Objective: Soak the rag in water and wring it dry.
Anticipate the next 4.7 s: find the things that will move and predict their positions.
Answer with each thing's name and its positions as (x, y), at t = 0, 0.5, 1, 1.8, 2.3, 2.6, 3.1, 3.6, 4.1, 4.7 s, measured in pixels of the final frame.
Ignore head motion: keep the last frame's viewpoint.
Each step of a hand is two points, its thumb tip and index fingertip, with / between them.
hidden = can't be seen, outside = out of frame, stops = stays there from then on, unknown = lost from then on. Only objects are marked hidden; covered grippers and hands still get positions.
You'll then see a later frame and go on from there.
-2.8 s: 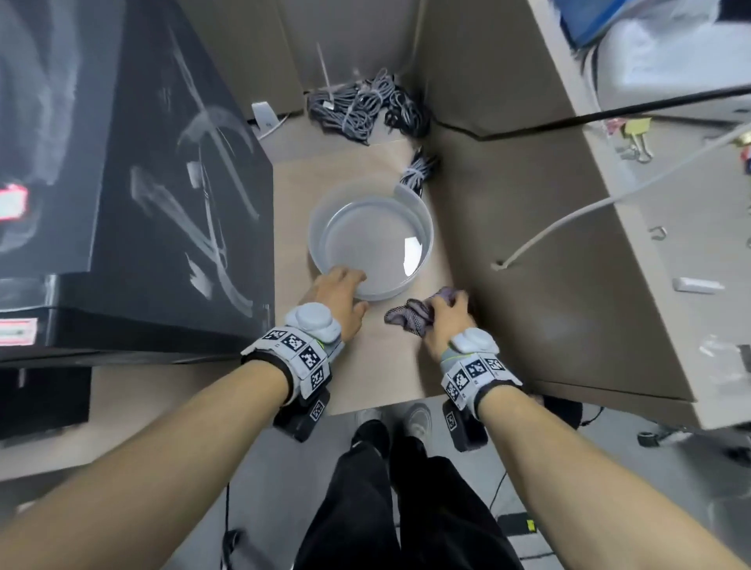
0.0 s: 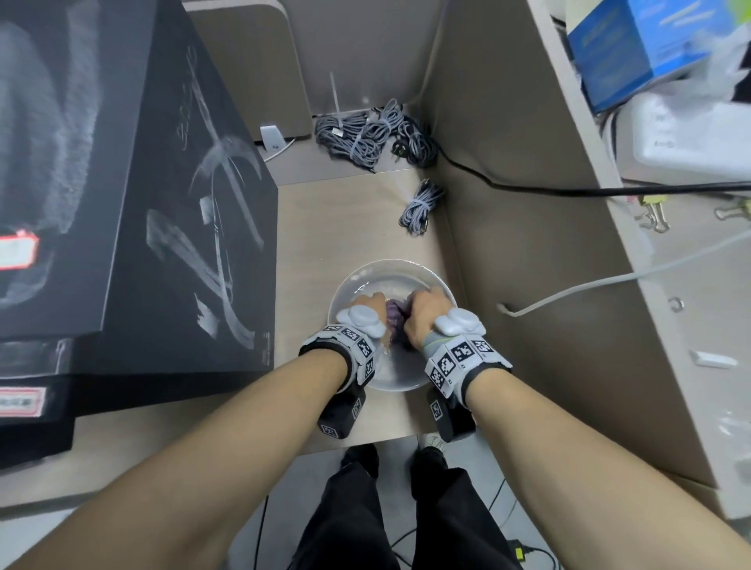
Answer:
purple-gray rag: (398, 317) (396, 328) (400, 344) (398, 346) (398, 322) (398, 310) (387, 304) (396, 305) (396, 297) (388, 307)
right hand: (410, 312)/(415, 302) (411, 328)/(411, 322) (407, 304)/(417, 309) (402, 298)/(396, 304) (423, 296)/(409, 292) (423, 277)/(421, 284) (389, 302)/(397, 304) (398, 308)/(395, 298) (405, 314)/(406, 300) (404, 313)/(387, 300)

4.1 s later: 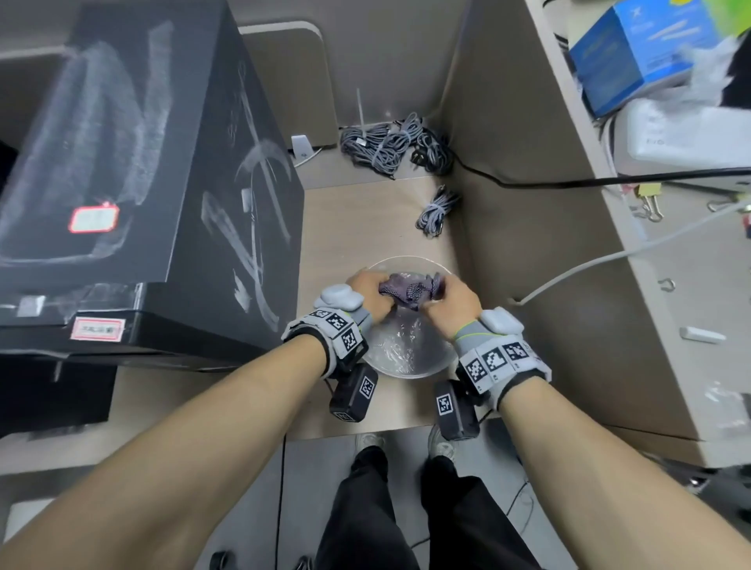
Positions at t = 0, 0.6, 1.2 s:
left hand: (388, 298)/(398, 297) (412, 330)/(404, 293) (403, 315)/(405, 290)
right hand: (420, 305)/(421, 293) (419, 302)/(403, 289) (419, 310)/(420, 311)

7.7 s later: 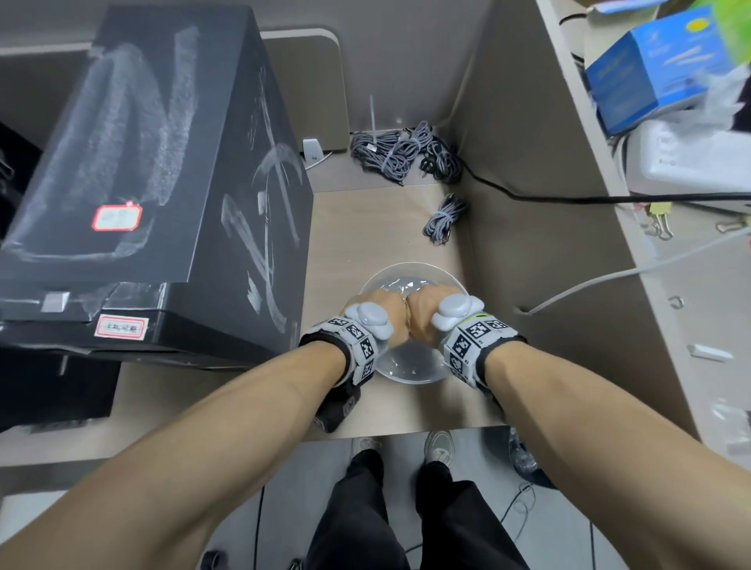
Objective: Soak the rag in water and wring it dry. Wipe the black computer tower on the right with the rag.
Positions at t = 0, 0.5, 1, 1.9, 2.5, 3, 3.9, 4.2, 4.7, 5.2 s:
purple-gray rag: hidden hidden (408, 306) (409, 302) (405, 309) (323, 339) outside outside outside outside

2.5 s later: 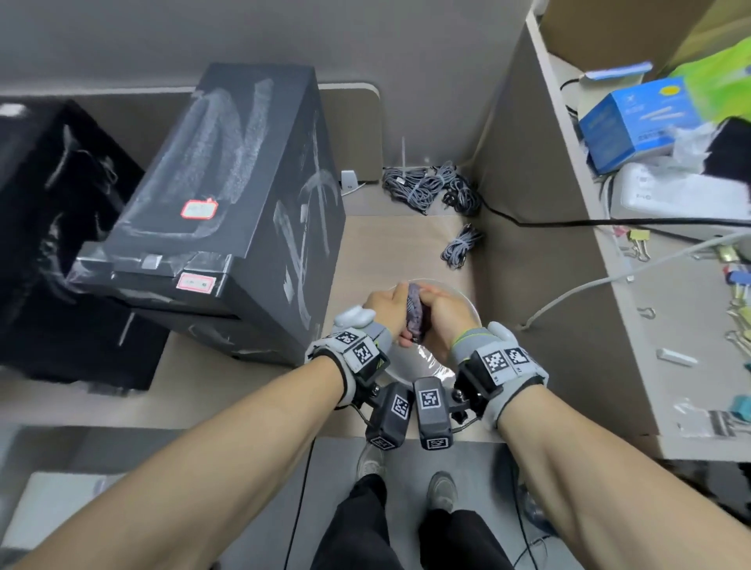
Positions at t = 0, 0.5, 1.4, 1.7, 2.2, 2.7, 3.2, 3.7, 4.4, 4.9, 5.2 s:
purple-gray rag: (415, 311) (343, 313) (35, 239) (80, 266) (103, 268) (90, 273) (75, 275) (75, 280) (127, 279) (134, 274) (177, 285)
left hand: (404, 279)/(414, 314) (330, 277)/(346, 319) (74, 301)/(63, 282) (116, 290)/(101, 279) (107, 290)/(99, 258) (98, 292)/(95, 234) (82, 292)/(93, 247) (76, 287)/(93, 249) (132, 294)/(104, 247) (135, 295)/(101, 238) (135, 297)/(101, 240)
right hand: (414, 297)/(403, 293) (332, 341)/(319, 310) (40, 239)/(24, 201) (101, 277)/(93, 263) (123, 286)/(124, 279) (122, 290)/(106, 283) (105, 291)/(86, 291) (104, 291)/(85, 294) (168, 318)/(141, 309) (162, 296)/(135, 276) (219, 313)/(200, 305)

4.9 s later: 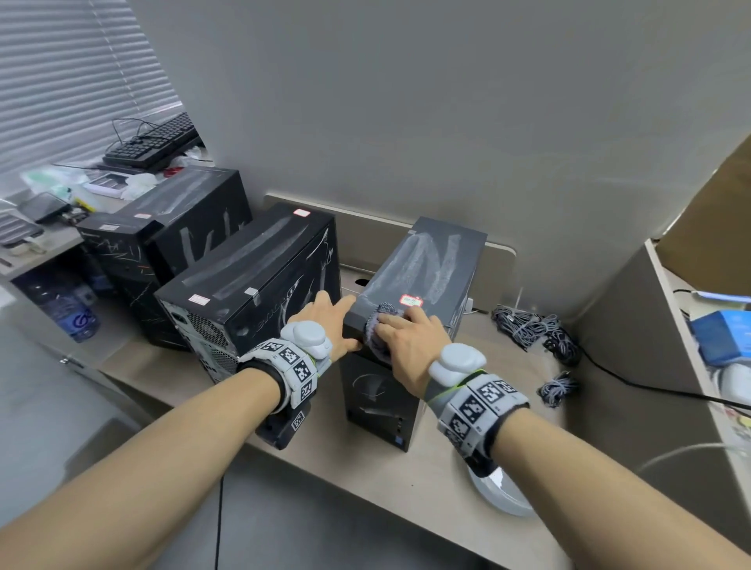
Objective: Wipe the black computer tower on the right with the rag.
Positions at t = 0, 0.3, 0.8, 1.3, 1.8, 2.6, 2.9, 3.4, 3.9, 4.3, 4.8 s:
purple-gray rag: (379, 331) (399, 346) (388, 342) (370, 336) (379, 346) (400, 354) (392, 354) (368, 413) (339, 370) (341, 363) (333, 364)
left hand: (358, 343)/(349, 303) (358, 345)/(348, 304) (359, 344)/(349, 305) (355, 342)/(349, 306) (359, 343)/(352, 305) (357, 342)/(349, 297) (351, 330)/(341, 301) (329, 332)/(344, 304) (322, 329)/(345, 304) (314, 330)/(346, 306) (314, 328)/(346, 309)
right hand: (392, 350)/(376, 333) (417, 373)/(412, 363) (397, 358)/(389, 336) (371, 347)/(366, 326) (396, 375)/(383, 332) (400, 381)/(408, 352) (403, 389)/(407, 353) (369, 377)/(383, 379) (349, 374)/(344, 369) (346, 358)/(344, 358) (341, 353)/(331, 359)

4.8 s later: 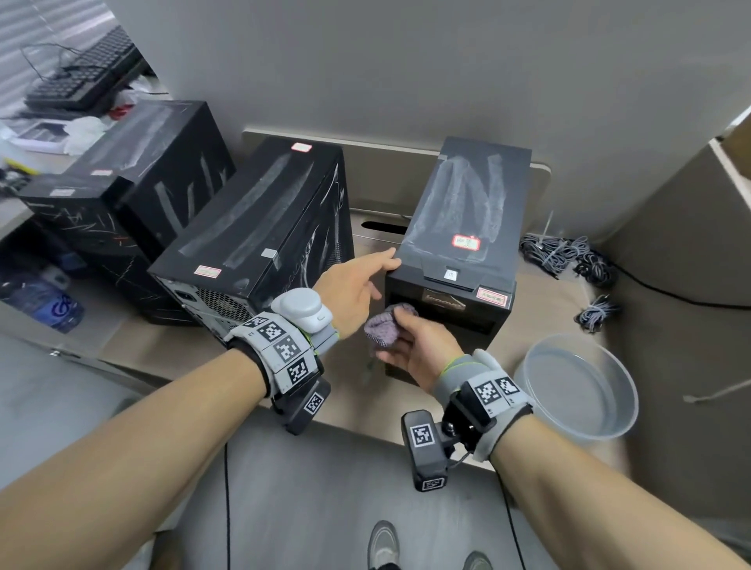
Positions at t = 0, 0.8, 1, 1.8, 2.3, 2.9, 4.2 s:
purple-gray rag: (386, 327) (426, 331) (459, 333) (433, 336) (405, 322) (391, 343) (397, 373)
right hand: (393, 313)/(382, 321) (430, 323)/(425, 338) (468, 327)/(469, 352) (438, 329)/(439, 353) (409, 321)/(409, 340) (395, 343)/(396, 360) (404, 363)/(399, 365)

